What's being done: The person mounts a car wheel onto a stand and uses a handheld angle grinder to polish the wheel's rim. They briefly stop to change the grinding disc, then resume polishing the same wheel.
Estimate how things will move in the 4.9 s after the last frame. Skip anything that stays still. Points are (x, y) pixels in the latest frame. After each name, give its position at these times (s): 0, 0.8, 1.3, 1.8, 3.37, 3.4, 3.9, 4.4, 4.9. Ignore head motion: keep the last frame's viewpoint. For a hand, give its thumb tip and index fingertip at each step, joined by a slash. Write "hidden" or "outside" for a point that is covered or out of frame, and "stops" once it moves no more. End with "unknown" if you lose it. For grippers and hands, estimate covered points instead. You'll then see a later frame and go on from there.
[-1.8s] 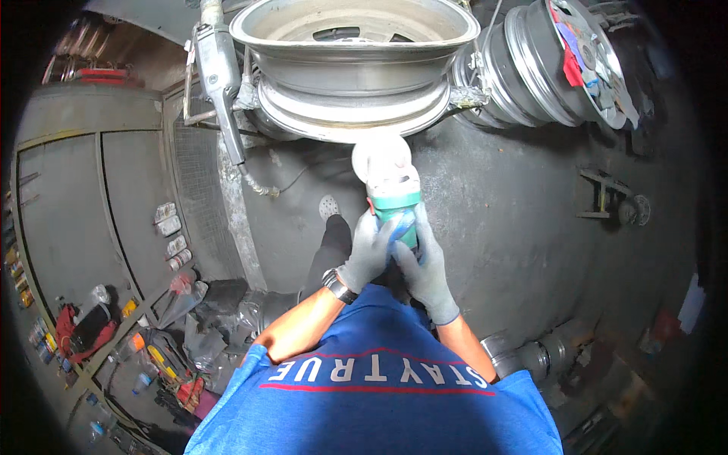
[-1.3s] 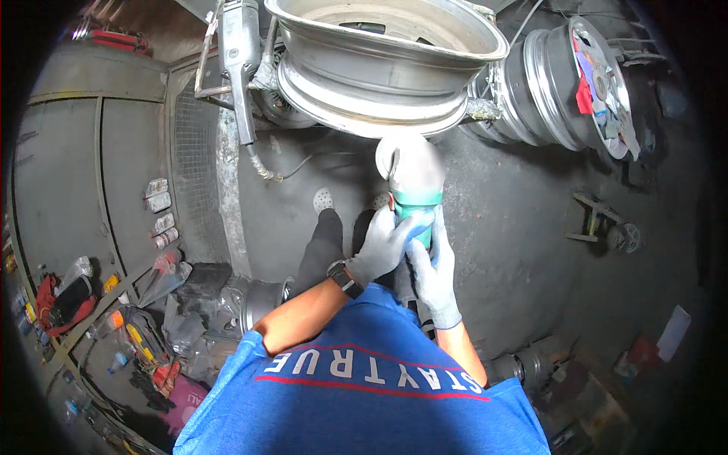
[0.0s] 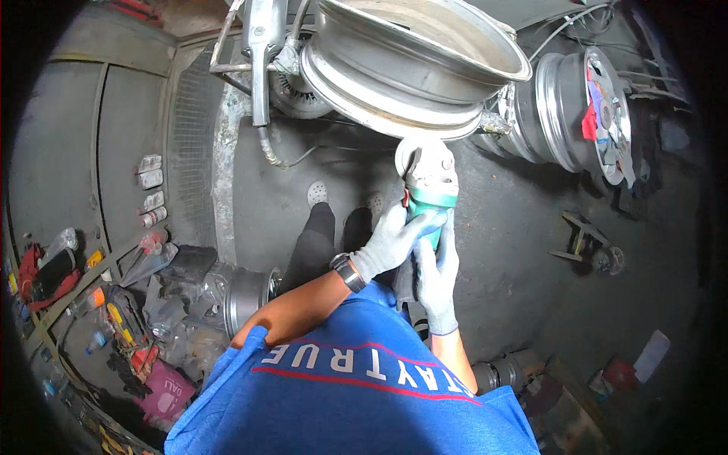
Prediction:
green angle grinder: (430, 202) (417, 200) (410, 200) (420, 201) (401, 194) (398, 194) (390, 186) (395, 187) (387, 185)
left hand: (425, 218)/(430, 208) (420, 217)/(424, 208) (415, 211)/(421, 210) (418, 215)/(421, 206) (400, 209)/(407, 208) (398, 207)/(406, 205) (391, 202)/(400, 198) (393, 202)/(403, 202) (385, 198)/(398, 199)
right hand: (417, 242)/(445, 206) (405, 240)/(437, 205) (399, 240)/(431, 203) unknown

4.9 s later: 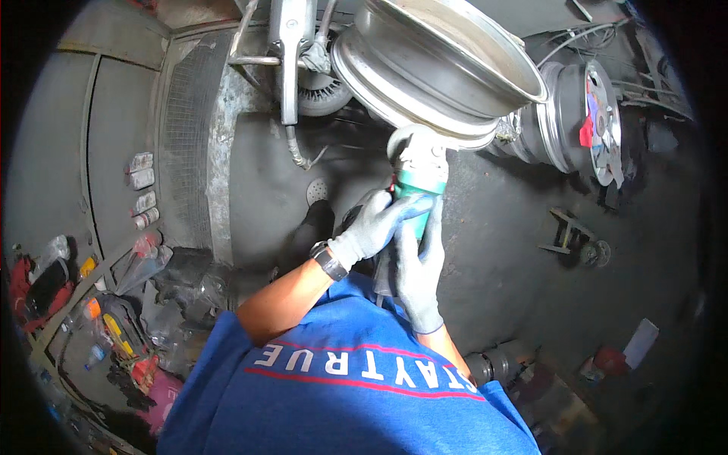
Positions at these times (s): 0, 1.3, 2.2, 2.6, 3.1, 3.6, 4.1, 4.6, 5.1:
green angle grinder: (419, 189) (438, 202) (436, 200) (429, 198) (421, 194) (422, 193) (419, 193) (417, 195) (435, 203)
left hand: (418, 202)/(425, 202) (431, 216)/(434, 211) (435, 214)/(436, 208) (430, 211)/(431, 205) (422, 206)/(426, 202) (425, 209)/(428, 204) (420, 202)/(425, 205) (415, 207)/(418, 204) (439, 216)/(441, 214)
right hand: (403, 228)/(435, 196) (429, 237)/(456, 206) (423, 237)/(451, 204) (414, 236)/(446, 202) (405, 233)/(439, 198) (405, 232)/(438, 199) (402, 230)/(437, 198) (398, 231)/(430, 199) (413, 236)/(447, 210)

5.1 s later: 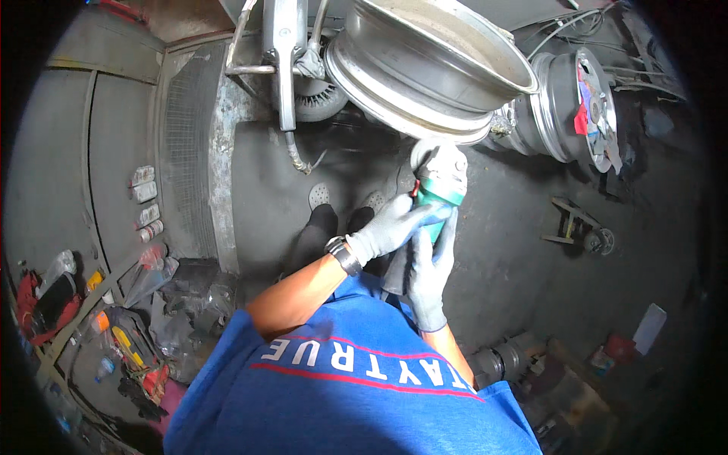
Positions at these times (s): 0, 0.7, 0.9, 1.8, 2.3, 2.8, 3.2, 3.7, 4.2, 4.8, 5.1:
green angle grinder: (437, 199) (484, 236) (495, 251) (558, 239) (572, 192) (593, 121) (578, 103) (572, 106) (572, 109) (590, 117) (612, 131)
left hand: (441, 212)/(443, 210) (474, 246)/(466, 237) (499, 268)/(476, 252) (524, 287)/(523, 261) (541, 230)/(540, 196) (578, 151)/(572, 131) (569, 134)/(560, 116) (569, 139)/(561, 120) (576, 139)/(563, 116) (589, 136)/(591, 132) (622, 146)/(623, 142)
right hand: (417, 232)/(449, 206) (456, 272)/(467, 236) (473, 279)/(472, 254) (547, 263)/(545, 229) (574, 206)/(569, 189) (564, 241)/(558, 231) (573, 244)/(564, 237) (586, 215)/(578, 210) (606, 194)/(599, 190) (656, 143)/(654, 136) (676, 117)/(676, 110)

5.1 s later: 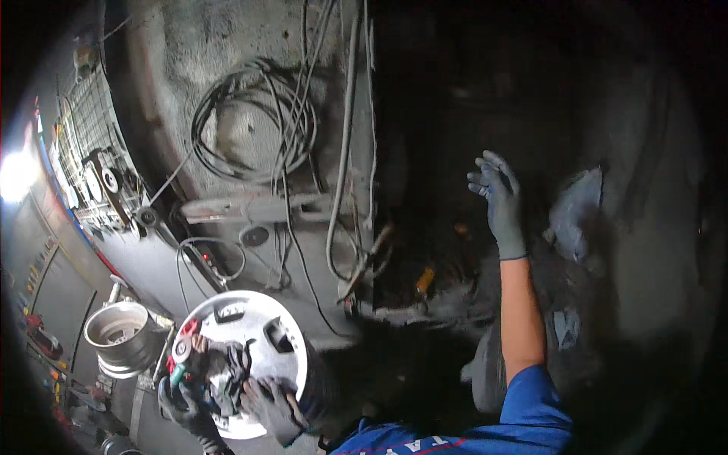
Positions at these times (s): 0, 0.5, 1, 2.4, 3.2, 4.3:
green plastic pack of discs: hidden hidden hidden hidden (322, 429) (342, 440)
left hand: (180, 387)/(165, 378) (224, 392)/(213, 384) outside (317, 434)/(310, 432) (317, 451)/(299, 432) outside/(327, 437)
right hand: (488, 168)/(483, 155) (423, 68)/(423, 58) (325, 216)/(320, 209) (362, 208)/(359, 203) (336, 414)/(330, 413) (360, 438)/(350, 443)

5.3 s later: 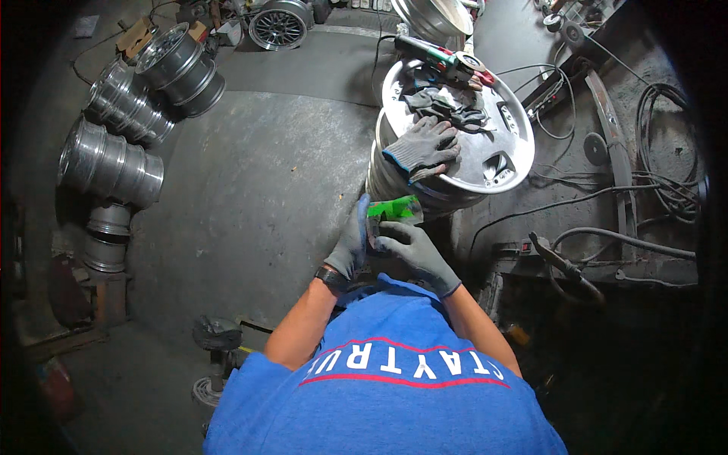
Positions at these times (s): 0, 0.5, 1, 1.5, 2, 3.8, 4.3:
green plastic pack of discs: (392, 220) (380, 220) (391, 225) (397, 221) (390, 218) (396, 203) (401, 210)
left hand: (366, 197)/(393, 206) (354, 199)/(387, 203) (361, 203)/(394, 207) (366, 199)/(392, 205) (373, 200)/(397, 204) (369, 182)/(401, 185) (372, 191)/(396, 198)
right hand: (384, 238)/(379, 230) (409, 225)/(406, 215) (406, 232)/(408, 226) (388, 237)/(385, 226) (397, 235)/(393, 231) (394, 234)/(398, 223) (398, 256)/(401, 247)

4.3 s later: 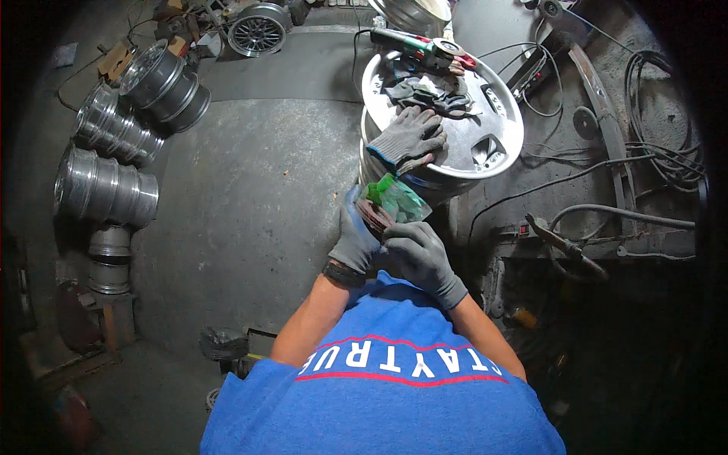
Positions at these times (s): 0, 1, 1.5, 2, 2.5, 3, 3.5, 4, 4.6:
green plastic pack of discs: (389, 205) (401, 207) (461, 213) (461, 256) (482, 248) hidden hidden hidden hidden
dark grinding disc: hidden (438, 225) (504, 237) (461, 201) (486, 197) (439, 202) (433, 225) (390, 209) (334, 140)
left hand: (359, 189)/(383, 193) (382, 193)/(406, 192) (452, 240)/(448, 198) (444, 225)/(465, 215) (477, 244)/(473, 210) (416, 199)/(401, 172) (421, 223)/(401, 208) (378, 208)/(366, 194) (306, 138)/(311, 120)
right hand: (390, 251)/(391, 242) (472, 221)/(462, 217) (530, 256)/(527, 243) (495, 197)/(487, 190) (489, 246)/(483, 228) (683, 335)/(686, 325) unknown

